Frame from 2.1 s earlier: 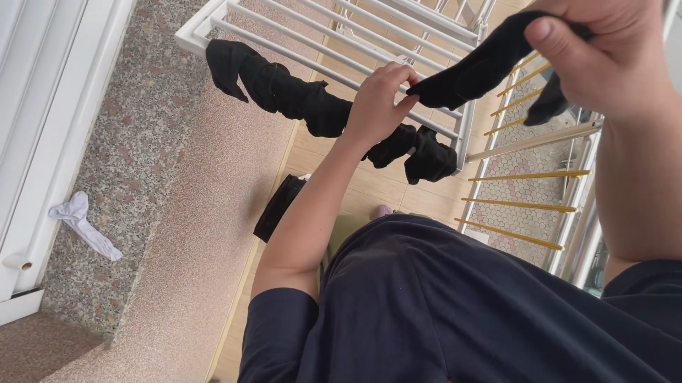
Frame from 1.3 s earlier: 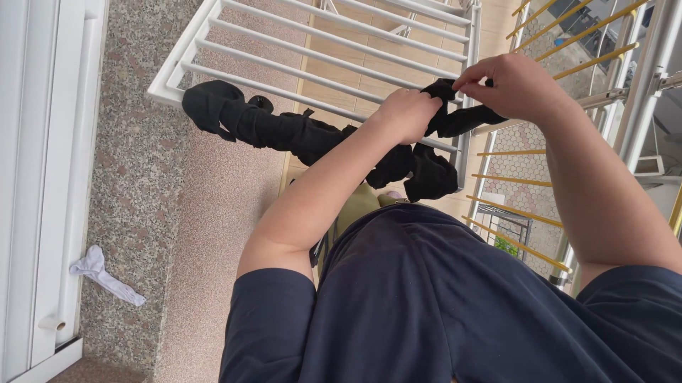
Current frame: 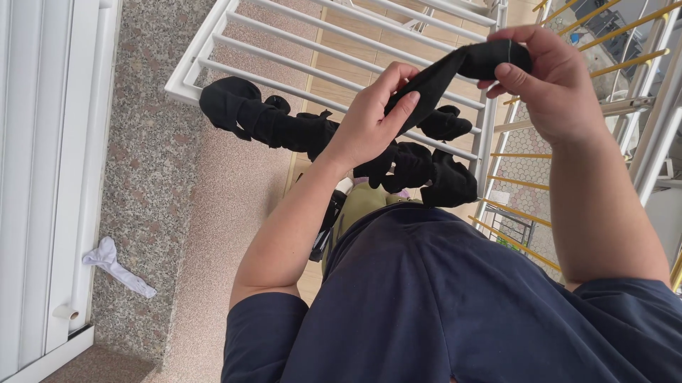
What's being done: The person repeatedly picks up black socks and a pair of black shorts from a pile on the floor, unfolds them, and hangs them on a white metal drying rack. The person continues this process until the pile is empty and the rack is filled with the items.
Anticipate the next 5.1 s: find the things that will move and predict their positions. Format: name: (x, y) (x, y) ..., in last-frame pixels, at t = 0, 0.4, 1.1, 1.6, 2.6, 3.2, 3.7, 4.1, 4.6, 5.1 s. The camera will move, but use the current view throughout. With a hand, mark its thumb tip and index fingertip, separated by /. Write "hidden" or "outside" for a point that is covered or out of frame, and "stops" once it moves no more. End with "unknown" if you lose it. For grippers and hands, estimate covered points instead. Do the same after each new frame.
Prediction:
black sock: (448, 72) (455, 80) (463, 108) (502, 68) (403, 83) (430, 121) (398, 112) (398, 112) hidden hidden
left hand: (417, 94)/(424, 83) (388, 93)/(391, 88) (462, 151)/(461, 101) (415, 114)/(415, 107) (399, 113)/(409, 108) (409, 114)/(414, 115) (347, 177)/(346, 158) (239, 257)/(238, 254) (228, 276)/(227, 271) (229, 285)/(229, 280)
right hand: (498, 69)/(497, 40) (525, 54)/(524, 43) (493, 66)/(479, 70) unknown

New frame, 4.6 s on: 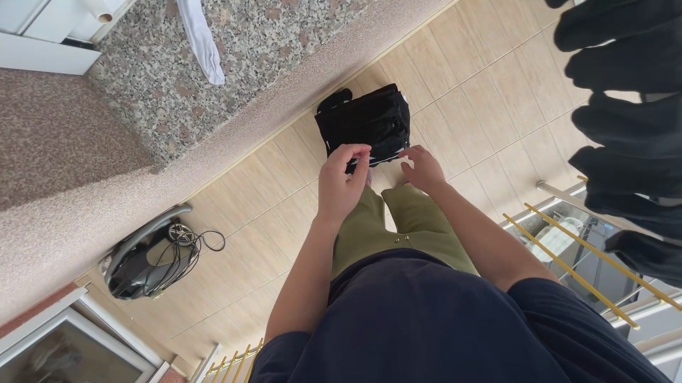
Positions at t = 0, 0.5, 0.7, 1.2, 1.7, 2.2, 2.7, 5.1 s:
black sock: hidden hidden (385, 149) (358, 166) (408, 204) (601, 323) outside outside
left hand: (367, 155)/(370, 150) (326, 157)/(329, 151) (331, 154)/(335, 148) (346, 175)/(345, 154) (391, 215)/(386, 217) (461, 292)/(459, 284) outside unknown
right hand: (405, 165)/(401, 157) (390, 150)/(390, 141) (384, 153)/(387, 152) (360, 172)/(351, 158) (430, 196)/(421, 196) outside outside (537, 136)/(525, 129)

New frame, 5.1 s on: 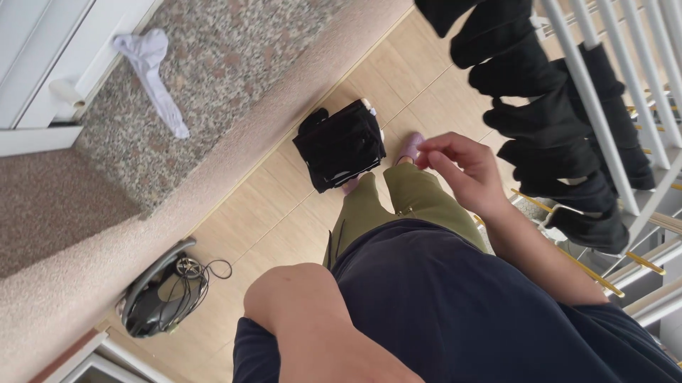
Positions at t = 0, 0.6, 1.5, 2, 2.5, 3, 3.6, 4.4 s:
black sock: hidden hidden (336, 180) (422, 190) outside (640, 4) outside (548, 53)
right hand: (426, 153)/(416, 149) (344, 160)/(343, 147) (328, 192)/(319, 173) (438, 232)/(425, 191) outside outside outside outside

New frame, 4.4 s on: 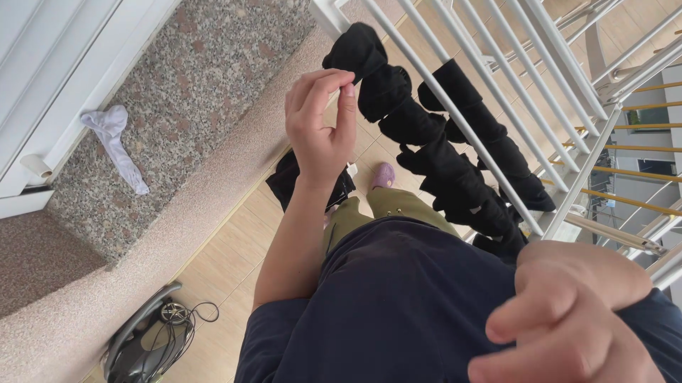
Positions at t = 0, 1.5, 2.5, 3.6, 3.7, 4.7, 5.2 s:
black sock: hidden hidden hidden (297, 236) (292, 258) (511, 194) (578, 26)
left hand: (347, 85)/(353, 79) (242, 217)/(244, 214) (273, 228)/(271, 221) (258, 231)/(246, 221) (237, 247)/(229, 242) (422, 203)/(430, 197) (436, 47)/(405, 67)
right hand: (511, 258)/(524, 253) (323, 207)/(319, 205) (318, 203)/(321, 204) (282, 261)/(286, 242) (291, 276)/(295, 253) (635, 201)/(614, 196) outside

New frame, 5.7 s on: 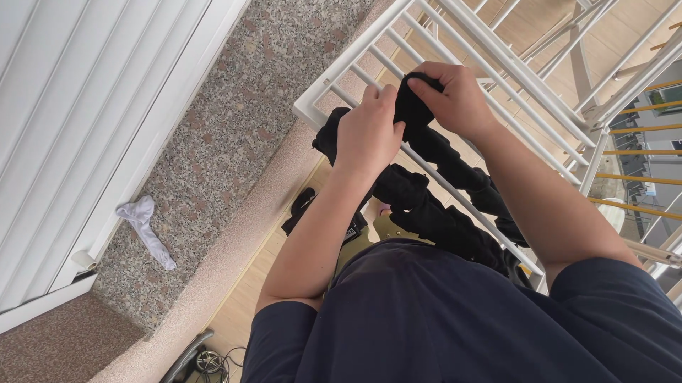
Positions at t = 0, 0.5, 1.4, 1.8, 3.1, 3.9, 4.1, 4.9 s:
black sock: (416, 101) (403, 108) (403, 120) stops
black sock: (357, 167) (347, 132) (460, 73) (427, 69) (389, 70) (386, 71) (380, 70) (369, 90)
left hand: (401, 125)/(392, 106) (340, 143)/(352, 119) (379, 111)/(377, 116) (319, 86)/(314, 76) (361, 98)/(361, 103) (361, 97)/(370, 100) (363, 101)/(375, 97) (314, 159)/(327, 150)
right hand: (416, 79)/(415, 91) (415, 105)/(411, 96) (550, 24)/(539, 32) (521, 21)/(517, 35) (367, 46)/(369, 55) (372, 50)/(381, 52) (379, 50)/(380, 31) (487, 344)/(520, 335)

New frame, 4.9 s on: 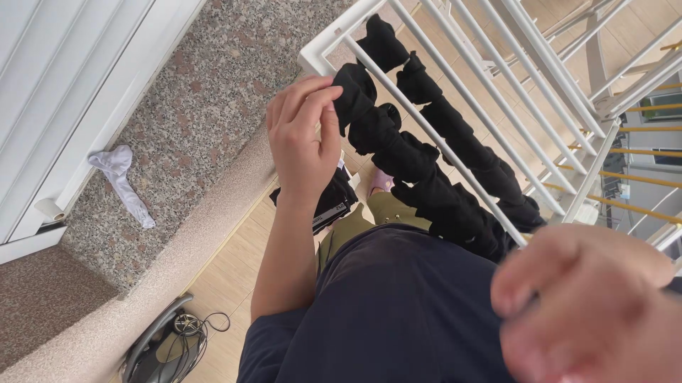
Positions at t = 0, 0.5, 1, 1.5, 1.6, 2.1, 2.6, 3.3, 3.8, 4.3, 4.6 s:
black sock: hidden hidden hidden hidden hidden (283, 214) (325, 293) (671, 361) (540, 223) (534, 199) (521, 199)
left hand: (326, 103)/(342, 94) (238, 228)/(250, 228) (234, 250)/(237, 246) (266, 248)/(268, 242) (266, 249)/(268, 243) (271, 247)/(267, 234) (295, 301)/(292, 297) (522, 319)/(517, 312) (475, 205)/(486, 198) (505, 211)/(507, 208) (502, 196)/(489, 196)
right hand: (541, 317)/(571, 311) outside (283, 230)/(277, 220) (313, 189)/(304, 180) (315, 186)/(308, 182) (289, 222)/(289, 217) (357, 277)/(356, 276) outside (577, 228)/(569, 226) (549, 180)/(554, 171) (528, 211)/(508, 193)

